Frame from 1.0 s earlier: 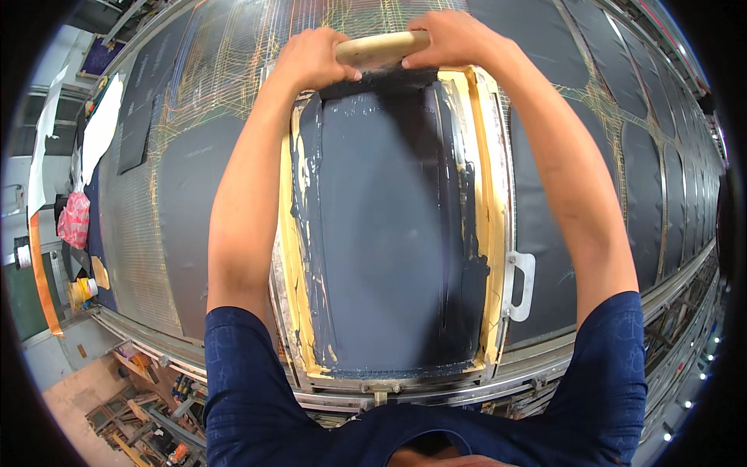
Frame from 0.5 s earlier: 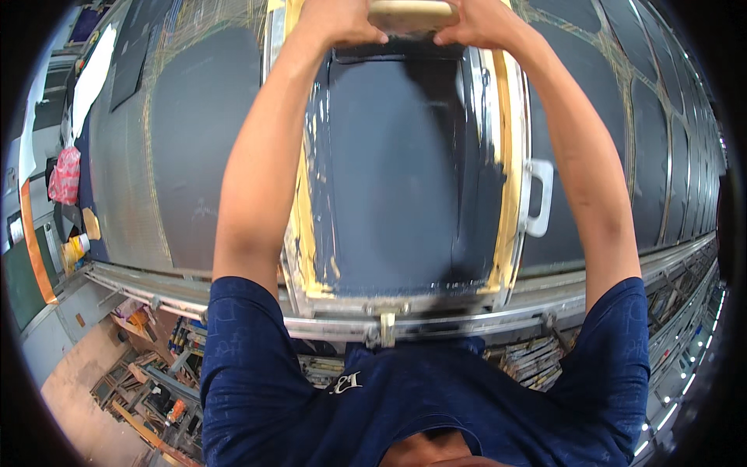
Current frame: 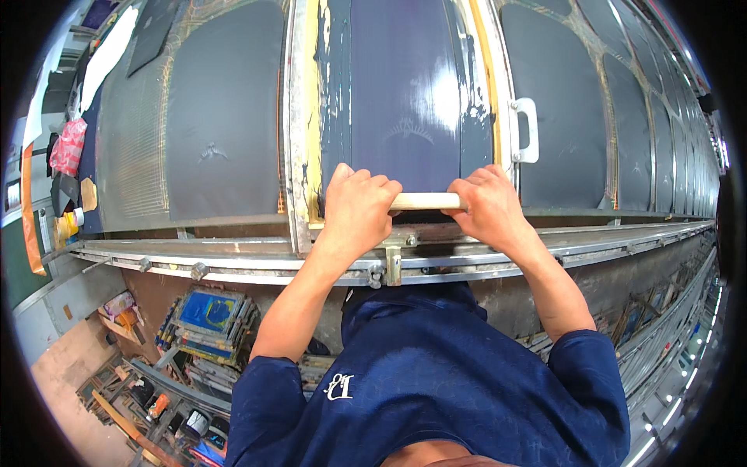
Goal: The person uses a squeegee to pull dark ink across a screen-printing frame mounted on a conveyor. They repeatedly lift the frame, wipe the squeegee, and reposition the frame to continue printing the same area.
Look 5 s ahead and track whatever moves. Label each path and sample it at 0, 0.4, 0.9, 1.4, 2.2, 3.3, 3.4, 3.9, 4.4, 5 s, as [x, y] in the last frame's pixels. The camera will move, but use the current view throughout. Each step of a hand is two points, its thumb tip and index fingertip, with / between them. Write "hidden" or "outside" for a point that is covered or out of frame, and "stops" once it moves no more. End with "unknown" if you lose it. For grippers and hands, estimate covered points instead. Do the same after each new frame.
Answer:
wooden-handled squeegee: [425, 204] [405, 0] outside [426, 123] [426, 199] [218, 180] [217, 135] outside [228, 54] [217, 134]
screen-printing frame: [403, 99] [403, 99] [403, 99] [403, 99] [409, 85] [246, 106] stops
left hand: [385, 205]/[390, 195] [376, 13]/outside outside [387, 131]/[387, 118] [371, 201]/[382, 194] [185, 189]/[192, 174] [183, 144]/[189, 129] [212, 15]/[214, 3] [207, 74]/[209, 57] [197, 145]/[194, 136]
right hand: [453, 204]/[461, 198] [431, 16]/[439, 5] outside [447, 136]/[458, 122] [541, 82]/[540, 93] [322, 94]/[331, 97] [309, 83]/[321, 83] outside [245, 63]/[254, 46] [240, 137]/[245, 127]

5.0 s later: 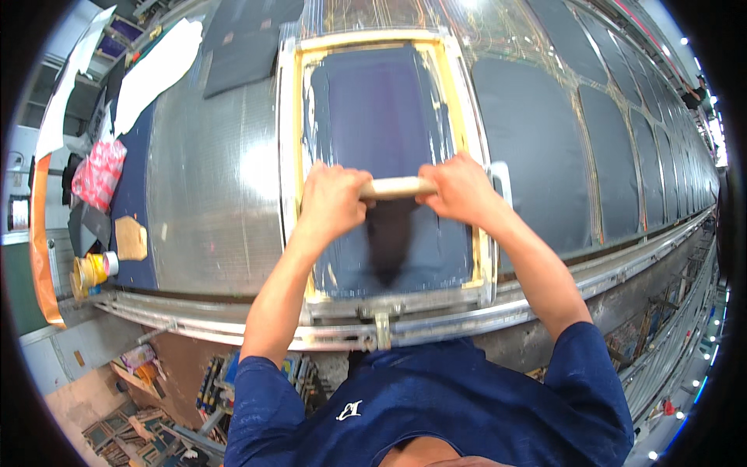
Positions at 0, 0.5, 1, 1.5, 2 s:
wooden-handled squeegee: [397, 189] [351, 34] [361, 76] [399, 249] [396, 270]
screen-printing frame: [383, 163] [383, 163] [383, 163] [383, 163] [371, 144]
left hand: [365, 199]/[363, 188] [337, 46]/[335, 31] [344, 92]/[340, 74] [371, 256]/[371, 245] [354, 280]/[369, 269]
right hand: [424, 196]/[432, 186] [377, 49]/[379, 34] [392, 90]/[395, 76] [421, 256]/[429, 242] [476, 139]/[477, 146]

